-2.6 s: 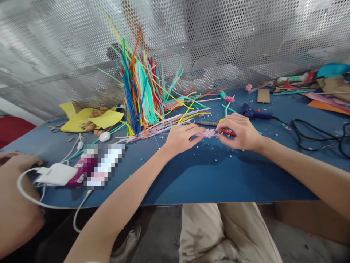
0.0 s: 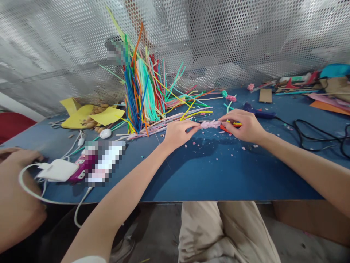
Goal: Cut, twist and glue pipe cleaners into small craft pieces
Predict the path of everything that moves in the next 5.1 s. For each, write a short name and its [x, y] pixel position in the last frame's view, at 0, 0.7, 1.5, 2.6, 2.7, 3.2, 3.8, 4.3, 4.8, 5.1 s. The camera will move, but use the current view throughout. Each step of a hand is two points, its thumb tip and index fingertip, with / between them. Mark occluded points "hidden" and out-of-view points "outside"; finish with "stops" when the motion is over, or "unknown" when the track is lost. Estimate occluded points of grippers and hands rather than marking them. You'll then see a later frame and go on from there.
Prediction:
pink twisted pipe cleaner craft piece: [210, 124] [210, 123] [204, 112] [199, 106] [200, 107] [206, 115] stops
scissors with red and yellow handles: [225, 126] [225, 126] [224, 125] [243, 101] [242, 103] [238, 114] [233, 118] stops
left hand: [201, 128]/[200, 127] [201, 128]/[200, 126] [194, 119]/[194, 116] [188, 116]/[189, 112] [188, 116]/[190, 113] [193, 120]/[194, 117] [194, 121]/[196, 118] stops
right hand: [225, 124]/[219, 123] [220, 129]/[217, 122] [232, 125]/[225, 117] [234, 112]/[246, 108] [232, 115]/[245, 109] [233, 123]/[244, 115] [231, 126]/[244, 120] [232, 125]/[243, 121] [238, 122]/[247, 120] [238, 121]/[248, 119]

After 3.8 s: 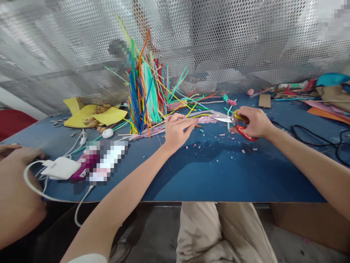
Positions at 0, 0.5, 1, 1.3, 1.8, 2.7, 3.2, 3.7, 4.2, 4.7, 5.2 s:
pink twisted pipe cleaner craft piece: [207, 120] [208, 120] [208, 120] [209, 119] [210, 118] [211, 123] [213, 128] [211, 130] [209, 127] stops
scissors with red and yellow handles: [234, 121] [234, 120] [235, 120] [235, 119] [241, 114] [224, 129] stops
left hand: [196, 124]/[198, 120] [196, 124]/[198, 121] [197, 125]/[198, 122] [197, 125]/[198, 122] [197, 125]/[198, 122] [201, 128]/[201, 127] [205, 132]/[207, 128] [207, 134]/[207, 128] [204, 130]/[203, 125] [201, 127]/[200, 126] [200, 126]/[198, 129]
right hand: [232, 129]/[244, 123] [232, 128]/[243, 125] [238, 125]/[247, 124] [238, 125]/[248, 123] [238, 119]/[251, 121] [223, 130]/[220, 111] [217, 132]/[213, 126] [214, 134]/[209, 129] [220, 128]/[215, 126] [224, 124]/[220, 123] [221, 129]/[215, 125]

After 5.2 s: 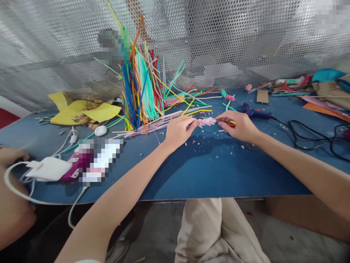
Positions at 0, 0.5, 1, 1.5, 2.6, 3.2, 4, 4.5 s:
pink twisted pipe cleaner craft piece: [207, 121] [206, 120] [205, 118] [207, 119] [199, 110] [199, 111] [199, 113] [201, 114]
left hand: [199, 122]/[197, 125] [199, 121]/[196, 124] [197, 119]/[196, 121] [198, 120]/[197, 121] [192, 114]/[190, 112] [192, 114]/[190, 113] [193, 115]/[190, 115] [195, 117]/[191, 117]
right hand: [220, 125]/[214, 121] [236, 120]/[233, 120] [226, 126]/[225, 127] [221, 120]/[218, 121] [226, 106]/[223, 108] [253, 101]/[253, 106] [230, 115]/[226, 117] [220, 118]/[222, 119]

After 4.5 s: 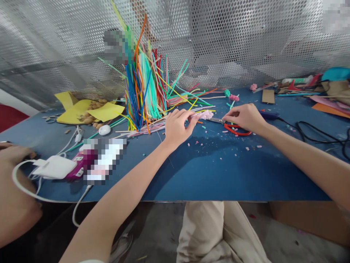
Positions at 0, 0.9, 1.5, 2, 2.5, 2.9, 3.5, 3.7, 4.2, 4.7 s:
right hand: [224, 118]/[227, 120] [235, 111]/[237, 114] [220, 123]/[224, 123] [239, 105]/[241, 107] [244, 115]/[242, 117] [247, 124]/[244, 126] [246, 125]/[239, 126] [242, 126]/[242, 127] [245, 127]/[257, 126] [245, 129]/[252, 130]

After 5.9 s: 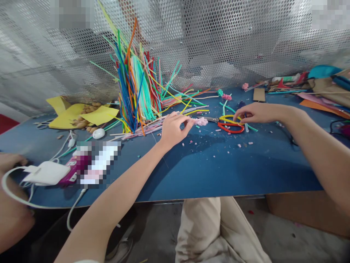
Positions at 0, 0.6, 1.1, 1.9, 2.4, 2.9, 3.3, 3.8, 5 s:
right hand: [239, 123]/[236, 122] [239, 120]/[240, 121] [249, 94]/[249, 93] [269, 93]/[269, 93] unknown

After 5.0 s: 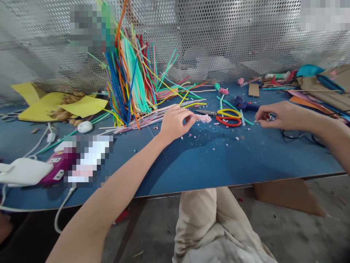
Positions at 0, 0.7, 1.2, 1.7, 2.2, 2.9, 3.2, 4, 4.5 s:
right hand: [259, 123]/[259, 122] [296, 23]/[301, 10] [271, 65]/[270, 64] [238, 111]/[234, 110] [234, 117]/[237, 118] [246, 80]/[248, 79] [263, 53]/[272, 50] unknown

